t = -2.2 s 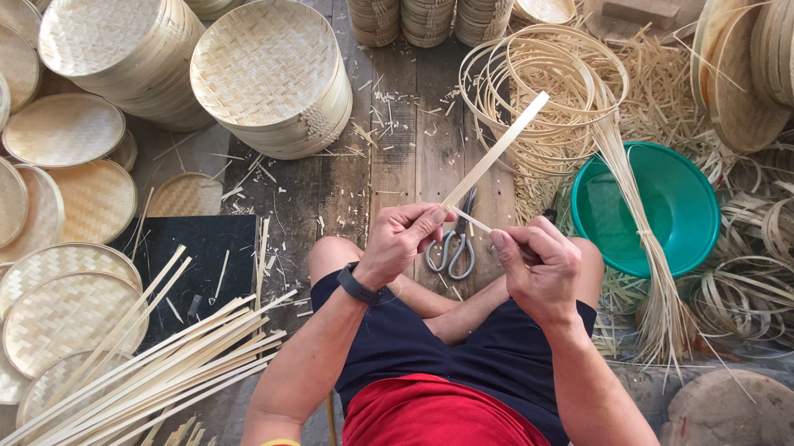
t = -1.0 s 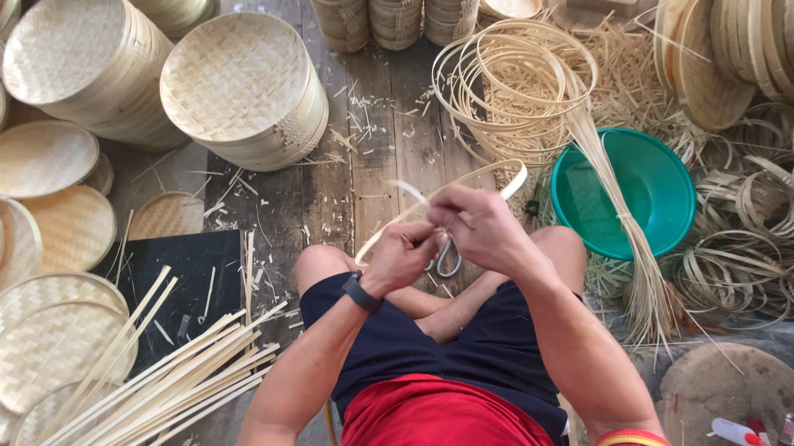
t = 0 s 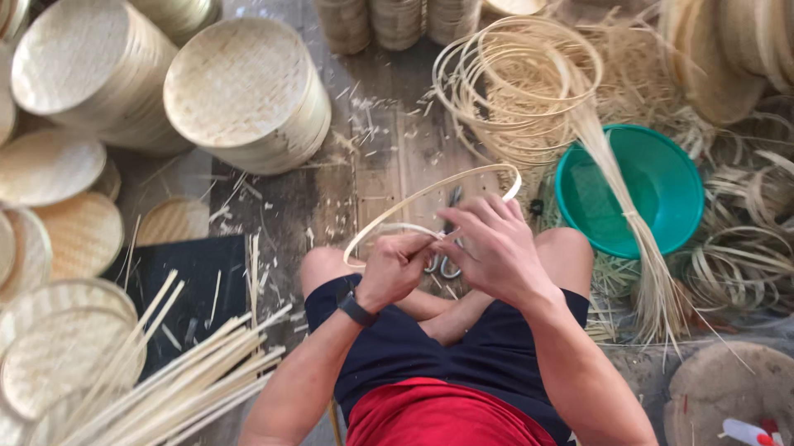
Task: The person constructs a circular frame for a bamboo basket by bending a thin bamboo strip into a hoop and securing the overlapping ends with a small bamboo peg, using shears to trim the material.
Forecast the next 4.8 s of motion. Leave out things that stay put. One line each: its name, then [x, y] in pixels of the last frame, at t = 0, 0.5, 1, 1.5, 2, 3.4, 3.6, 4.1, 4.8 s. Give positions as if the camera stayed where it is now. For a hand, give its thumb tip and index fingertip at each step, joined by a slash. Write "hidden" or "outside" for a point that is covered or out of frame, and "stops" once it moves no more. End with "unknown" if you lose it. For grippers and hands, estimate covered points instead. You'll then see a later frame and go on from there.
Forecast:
bamboo strip hoop: [432, 216] [456, 193] [406, 214] [414, 223] [424, 218] [508, 258] [499, 245] [419, 222] [385, 182]
thin bamboo binding strip: [403, 228] [434, 242] [401, 193] [389, 240] [382, 315] [434, 278] [423, 264] [413, 323] [405, 218]
left hand: [431, 251]/[436, 245] [411, 245]/[421, 254] [408, 252]/[418, 246] [413, 257]/[419, 258] [401, 245]/[411, 247] [438, 303]/[442, 312] [434, 292]/[441, 295] [384, 257]/[388, 250] [367, 278]/[367, 269]
right hand: [448, 253]/[448, 237] [446, 239]/[451, 239] [426, 253]/[427, 241] [420, 256]/[423, 244] [417, 284]/[415, 278] [433, 237]/[435, 243] [417, 239]/[414, 244] [412, 274]/[407, 271] [369, 256]/[369, 260]

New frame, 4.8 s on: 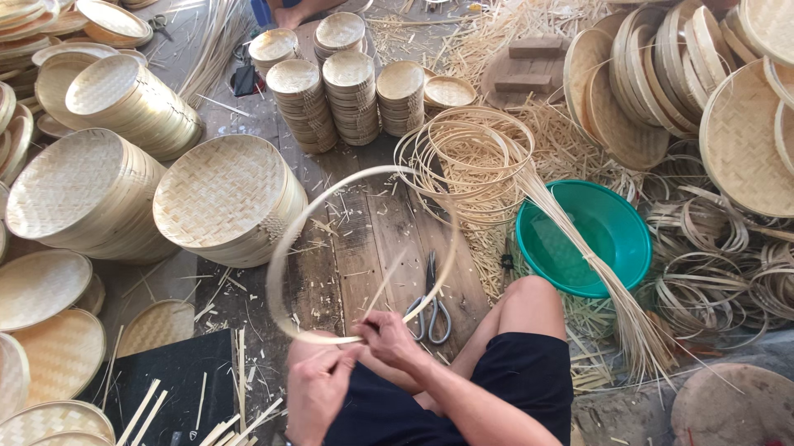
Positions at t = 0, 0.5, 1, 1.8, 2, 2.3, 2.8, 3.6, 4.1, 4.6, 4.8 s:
bamboo strip hoop: [362, 254] [440, 371] [342, 370] [301, 328] [321, 326] [331, 349] [434, 268] [493, 354] [495, 359] [472, 356] [466, 352]
thin bamboo binding strip: [385, 285] [347, 331] [371, 286] [411, 335] [413, 362] [438, 331] [406, 298] [408, 311] [472, 239] [523, 239] [534, 238]
left hand: [355, 347]/[353, 339] [381, 331]/[385, 325] [392, 317]/[396, 309] [397, 316]/[407, 329] [410, 330]/[417, 345] [431, 361]/[432, 380] [378, 313]/[381, 315] [392, 300]/[405, 311] [394, 273]/[407, 307] [376, 281]/[386, 310] [369, 282]/[370, 308]
right hand: [355, 327]/[355, 331] [372, 334]/[376, 330] [401, 313]/[404, 310] [406, 298]/[399, 305] [415, 289]/[407, 296] [442, 263]/[437, 269] [442, 242]/[434, 248] [409, 321]/[418, 292] [418, 300]/[430, 295] [421, 273]/[462, 270] [435, 265]/[466, 262]

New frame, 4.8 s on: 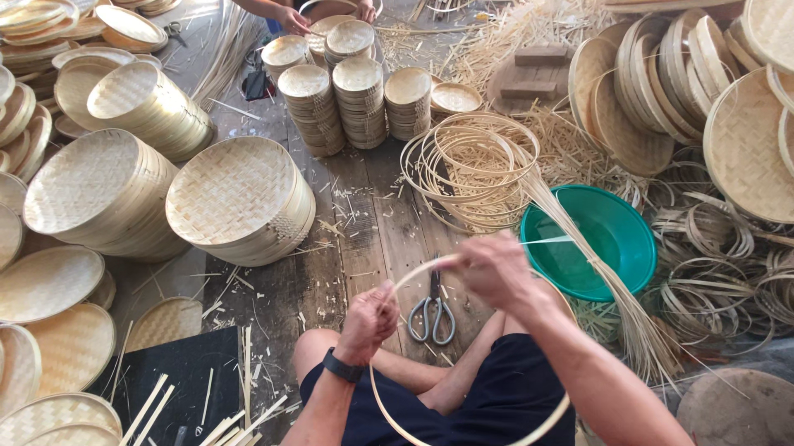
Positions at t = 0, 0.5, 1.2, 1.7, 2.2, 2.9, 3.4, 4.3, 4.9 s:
bamboo strip hoop: [471, 353] [429, 266] [461, 177] [475, 150] stops
bamboo strip hoop: hidden hidden hidden [229, 435] [305, 394] [399, 347] [433, 368] [419, 331] [414, 348]
thin bamboo binding strip: [540, 242] [525, 250] [525, 299] [451, 297] [411, 329] [637, 291] [597, 253] [516, 266] [517, 273]
left hand: [377, 283]/[378, 309] [320, 246]/[330, 260] [300, 320]/[287, 314] [260, 416]/[258, 410] [369, 351]/[364, 339] [180, 437]/[205, 418] [205, 325]/[223, 332] [410, 296]/[413, 302] [422, 317]/[424, 334]
right hand: [442, 267]/[473, 264] [535, 223]/[511, 234] [516, 239]/[508, 241] [458, 304]/[448, 301] [398, 335]/[395, 327] [667, 230]/[676, 225] [606, 220]/[614, 213] [457, 300]/[431, 291] [457, 320]/[432, 312]

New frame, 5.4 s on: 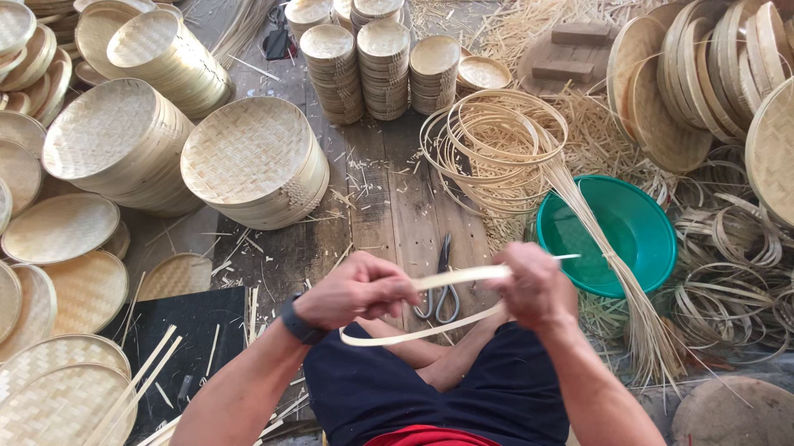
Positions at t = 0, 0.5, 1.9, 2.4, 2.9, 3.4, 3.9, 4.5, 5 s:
bamboo strip hoop: [428, 306] [432, 243] [441, 248] [443, 257] [429, 217] [450, 227] [473, 249] [459, 242] [514, 296]
thin bamboo binding strip: [556, 258] [548, 247] [425, 262] [405, 216] [459, 290] [440, 282] [437, 275] [430, 283] [434, 256]
left hand: [407, 285]/[414, 302] [384, 264]/[397, 273] [437, 282]/[442, 277] [442, 289]/[444, 290] [394, 266]/[405, 271] [418, 275]/[427, 277] [439, 291]/[446, 286] [425, 278]/[433, 284] [460, 332]/[468, 336]
right hand: [487, 279]/[502, 275] [544, 245]/[529, 229] [464, 267]/[469, 255] [430, 257]/[433, 254] [480, 308]/[477, 309] [455, 291]/[458, 294] [442, 271]/[447, 264] [448, 309]/[444, 303] [447, 273]/[444, 283]

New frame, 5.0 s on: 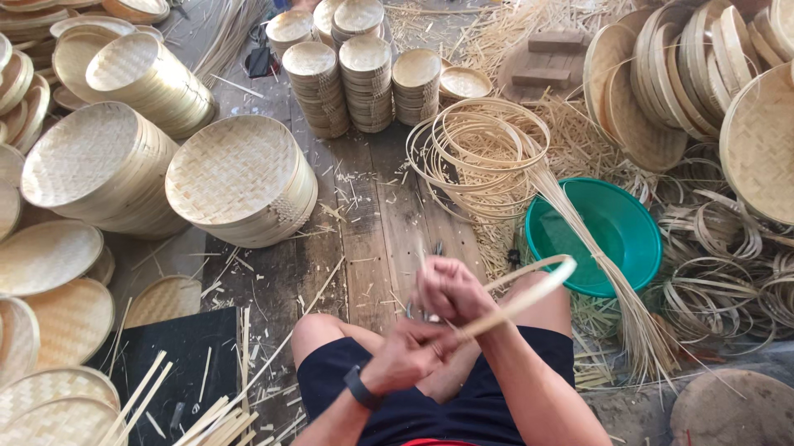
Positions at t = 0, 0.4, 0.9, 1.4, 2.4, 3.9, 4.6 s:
bamboo strip hoop: [502, 301] [416, 277] [498, 308] [434, 257] [440, 370] [283, 317] [299, 336]
thin bamboo binding strip: [422, 266] [413, 286] [402, 309] [416, 297] hidden [415, 303] hidden
left hand: [452, 341]/[460, 344] [417, 315]/[424, 311] [447, 350]/[449, 358] [407, 298]/[411, 283] [407, 303]/[409, 303] [404, 298]/[410, 301] [398, 299]/[411, 306]
right hand: [436, 282]/[433, 292] [424, 314]/[419, 311] [419, 303]/[420, 315] [426, 310]/[422, 305] [414, 297]/[414, 296] [435, 308]/[428, 296] [416, 313]/[423, 310]

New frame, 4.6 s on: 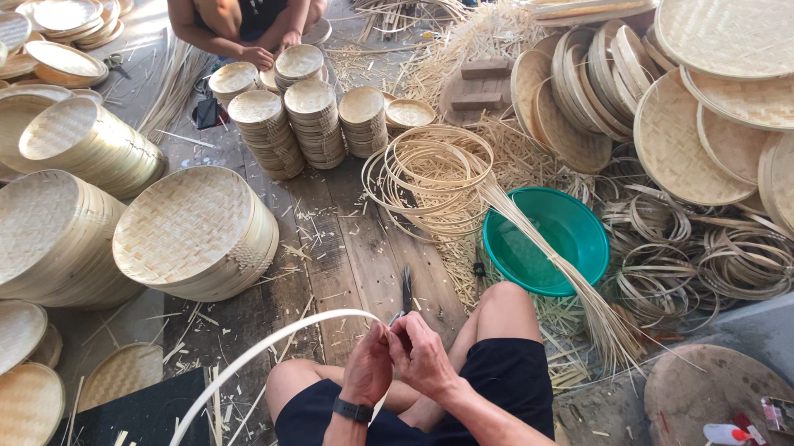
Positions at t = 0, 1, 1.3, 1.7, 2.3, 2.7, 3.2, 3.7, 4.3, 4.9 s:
bamboo strip hoop: [273, 378] [285, 387] [289, 389] [294, 391] [340, 297] [422, 303] [432, 304] [406, 299] [453, 353] [449, 370]
left hand: [372, 324]/[386, 329] [390, 333]/[402, 339] [396, 349]/[412, 359] [396, 359]/[409, 380] [392, 346]/[398, 355] [363, 323]/[363, 328] [328, 316]/[332, 327] [342, 327]/[346, 330] [339, 319]/[357, 317] [347, 287]/[357, 334]
right hand: [390, 335]/[396, 331] [396, 348]/[401, 339] [411, 364]/[407, 359] [411, 374]/[410, 371] [407, 358]/[405, 353] [381, 328]/[371, 318] [342, 319]/[340, 313] [358, 310]/[357, 307] [360, 321]/[362, 289] [373, 323]/[383, 313]

